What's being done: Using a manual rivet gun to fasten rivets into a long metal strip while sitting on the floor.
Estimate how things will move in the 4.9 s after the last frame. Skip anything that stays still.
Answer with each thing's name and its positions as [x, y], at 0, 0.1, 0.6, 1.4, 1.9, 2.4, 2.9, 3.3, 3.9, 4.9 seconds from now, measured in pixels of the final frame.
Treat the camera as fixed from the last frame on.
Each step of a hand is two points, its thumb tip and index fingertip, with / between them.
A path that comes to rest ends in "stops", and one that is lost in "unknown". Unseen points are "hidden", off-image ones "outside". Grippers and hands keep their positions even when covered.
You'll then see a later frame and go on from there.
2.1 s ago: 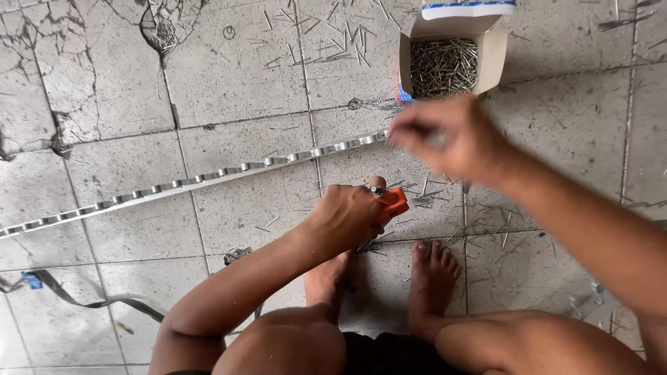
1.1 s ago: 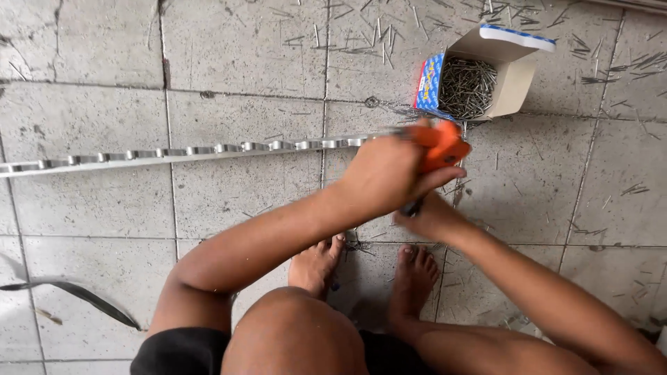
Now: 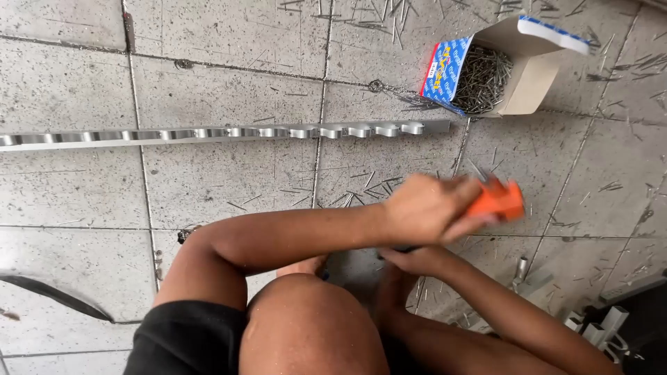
orange and black rivet gun: [490, 204] [458, 183] [407, 183] [408, 179] [413, 182] [419, 190] [416, 184] [421, 183] [410, 188] [421, 186]
long metal strip with wavy loops: [217, 135] [217, 135] [217, 135] [220, 128] [240, 116] [241, 124] [239, 124] [242, 121] [234, 129] [235, 126]
small silver rivet: [477, 170] [422, 129] hidden hidden hidden hidden hidden hidden hidden hidden
left hand: [483, 222]/[471, 195] [456, 193]/[451, 171] [404, 177]/[388, 175] [413, 166]/[404, 184] [411, 154]/[413, 183] [409, 158]/[411, 182] [409, 156]/[412, 178] [432, 153]/[422, 185] [404, 157]/[410, 193] [412, 155]/[408, 177]
right hand: [394, 254]/[398, 253] [395, 256]/[399, 241] [400, 235]/[411, 227] [416, 220]/[424, 218] [424, 223]/[435, 221] [448, 248]/[446, 225] [435, 239]/[443, 221] [421, 222]/[431, 222] [423, 237]/[435, 211] [456, 258]/[452, 235]

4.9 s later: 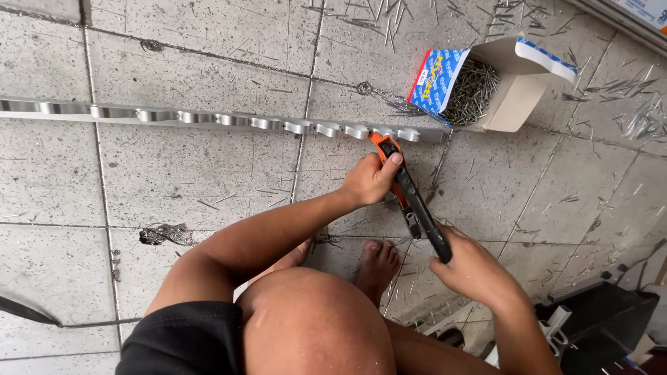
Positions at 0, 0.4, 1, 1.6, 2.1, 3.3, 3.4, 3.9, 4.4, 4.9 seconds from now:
orange and black rivet gun: [405, 191] [404, 184] [405, 181] [407, 177] [411, 181] [426, 169] [417, 177] [401, 203] [381, 206] [389, 218]
long metal strip with wavy loops: [217, 120] [215, 120] [221, 121] [222, 122] [224, 120] [193, 118] stops
left hand: [398, 159]/[392, 180] [400, 152]/[397, 194] [407, 150]/[404, 169] [411, 146]/[409, 170] [411, 136]/[410, 163] [462, 190]/[433, 190] [457, 197]/[424, 192] [376, 225]/[379, 191] [355, 190]/[348, 203] [362, 196]/[356, 212]
right hand: [436, 263]/[433, 240] [411, 238]/[419, 213] [415, 238]/[418, 226] [402, 221]/[412, 222] [409, 237]/[419, 226] [394, 247]/[388, 226] [384, 254]/[379, 228] [409, 227]/[405, 217] [482, 103]/[489, 100] [510, 109]/[505, 109]

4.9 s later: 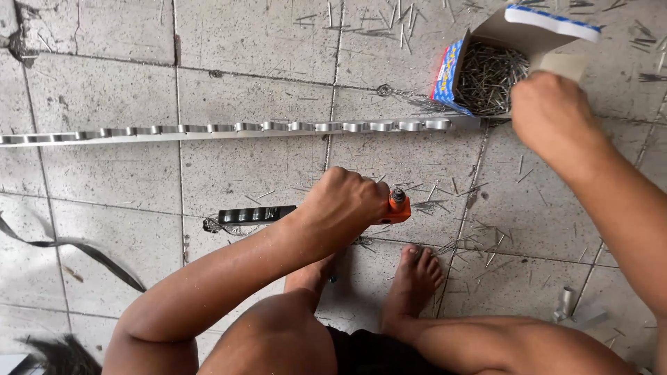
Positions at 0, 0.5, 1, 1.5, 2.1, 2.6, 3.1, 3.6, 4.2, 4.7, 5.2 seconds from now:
orange and black rivet gun: [390, 210] [400, 213] [399, 224] [472, 150] [419, 174] [425, 172] [443, 164] [425, 185] [425, 187] [429, 180] [433, 179]
long metal strip with wavy loops: [235, 130] [235, 130] [235, 130] [235, 130] [235, 130] [235, 130] [235, 130] [278, 135] [278, 135] [275, 135] [272, 132]
small silver rivet: hidden [430, 181] [413, 202] [445, 122] hidden hidden hidden hidden hidden hidden hidden
left hand: [364, 191]/[356, 204] [371, 196]/[362, 214] [368, 207]/[364, 216] [452, 189]/[420, 158] [381, 207]/[377, 179] [361, 182]/[363, 149] [389, 214]/[383, 169] [408, 133]/[416, 162] [412, 138]/[425, 161] [408, 132]/[431, 171] [408, 125]/[435, 163]
right hand: [533, 99]/[532, 100] [427, 189]/[428, 163] [408, 234]/[392, 191] [375, 227]/[376, 196] [407, 225]/[417, 239] [441, 205]/[450, 227] [446, 210]/[467, 218] [462, 256]/[465, 230] [460, 255]/[461, 224] [434, 228]/[448, 229] [432, 226]/[453, 235]

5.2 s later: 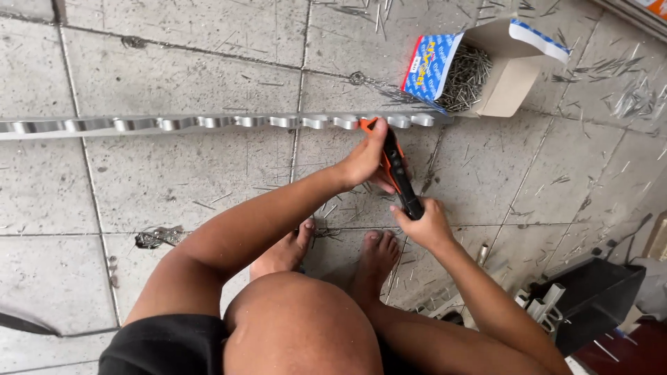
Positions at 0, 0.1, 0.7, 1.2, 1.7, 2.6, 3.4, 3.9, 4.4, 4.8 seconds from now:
long metal strip with wavy loops: [219, 123] [215, 130] [217, 130] [215, 140] [223, 134] [214, 131] [217, 137] [228, 138] [230, 130] [233, 142]
left hand: [382, 115]/[398, 150] [386, 119]/[398, 151] [381, 131]/[395, 153] [373, 121]/[395, 153] [381, 138]/[396, 166] [392, 128]/[400, 141] [393, 114]/[395, 136] [395, 122]/[394, 134] [400, 109]/[397, 133] [391, 104]/[393, 129]
right hand: [391, 210]/[409, 217] [391, 208]/[409, 218] [387, 211]/[402, 206] [418, 235]/[419, 208] [407, 236]/[416, 210] [424, 240]/[429, 203] [398, 218]/[409, 215] [421, 237]/[431, 231] [393, 200]/[404, 203] [408, 221]/[414, 211]

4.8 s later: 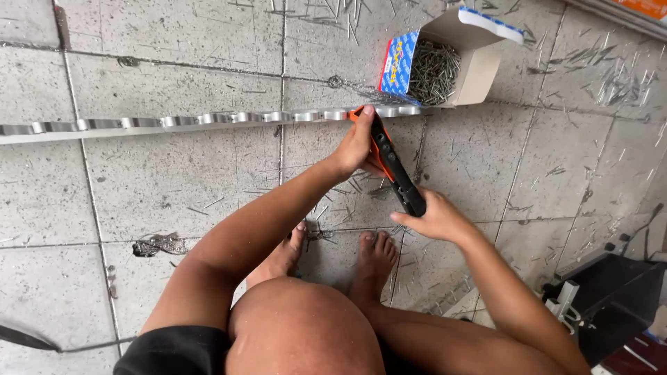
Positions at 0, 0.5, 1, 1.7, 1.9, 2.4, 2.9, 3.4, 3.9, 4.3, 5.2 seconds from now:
orange and black rivet gun: [389, 159] [383, 152] [381, 155] [410, 150] [425, 134] [296, 124] [319, 215] [230, 218] [226, 232] [296, 193] [331, 148]
long metal strip with wavy loops: [211, 121] [202, 120] [198, 117] [153, 104] stops
small silver rivet: hidden hidden hidden hidden hidden hidden hidden hidden hidden [377, 185] [279, 140]
left hand: [371, 103]/[379, 129] [376, 100]/[378, 128] [372, 103]/[372, 129] [470, 196]/[450, 153] [524, 181]/[527, 130] [397, 139]/[370, 105] [393, 182]/[371, 176] [224, 253]/[228, 210] [228, 223]/[233, 211] [285, 205]/[294, 189] [365, 173]/[328, 142]
right hand: [400, 215]/[406, 207] [387, 196]/[400, 199] [382, 202]/[397, 201] [354, 193]/[358, 191] [352, 193]/[345, 179] [335, 161]/[320, 138] [301, 191]/[283, 174] [435, 73]/[433, 68] [439, 66]/[442, 65] [395, 181]/[388, 175] [362, 213]/[339, 132]

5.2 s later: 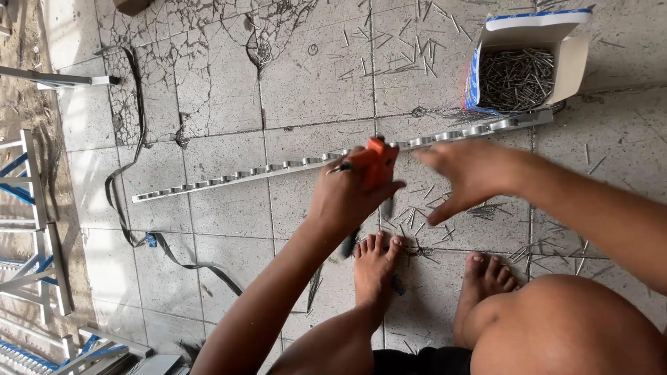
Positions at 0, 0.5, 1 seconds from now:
orange and black rivet gun: [373, 173] [428, 171] [514, 227]
small silver rivet: [332, 170] [343, 161] hidden
left hand: [402, 191]/[374, 169] [455, 200]/[425, 166] [376, 234]/[384, 219]
right hand: [419, 228]/[413, 164] [412, 228]/[408, 222] [525, 272]/[540, 272]

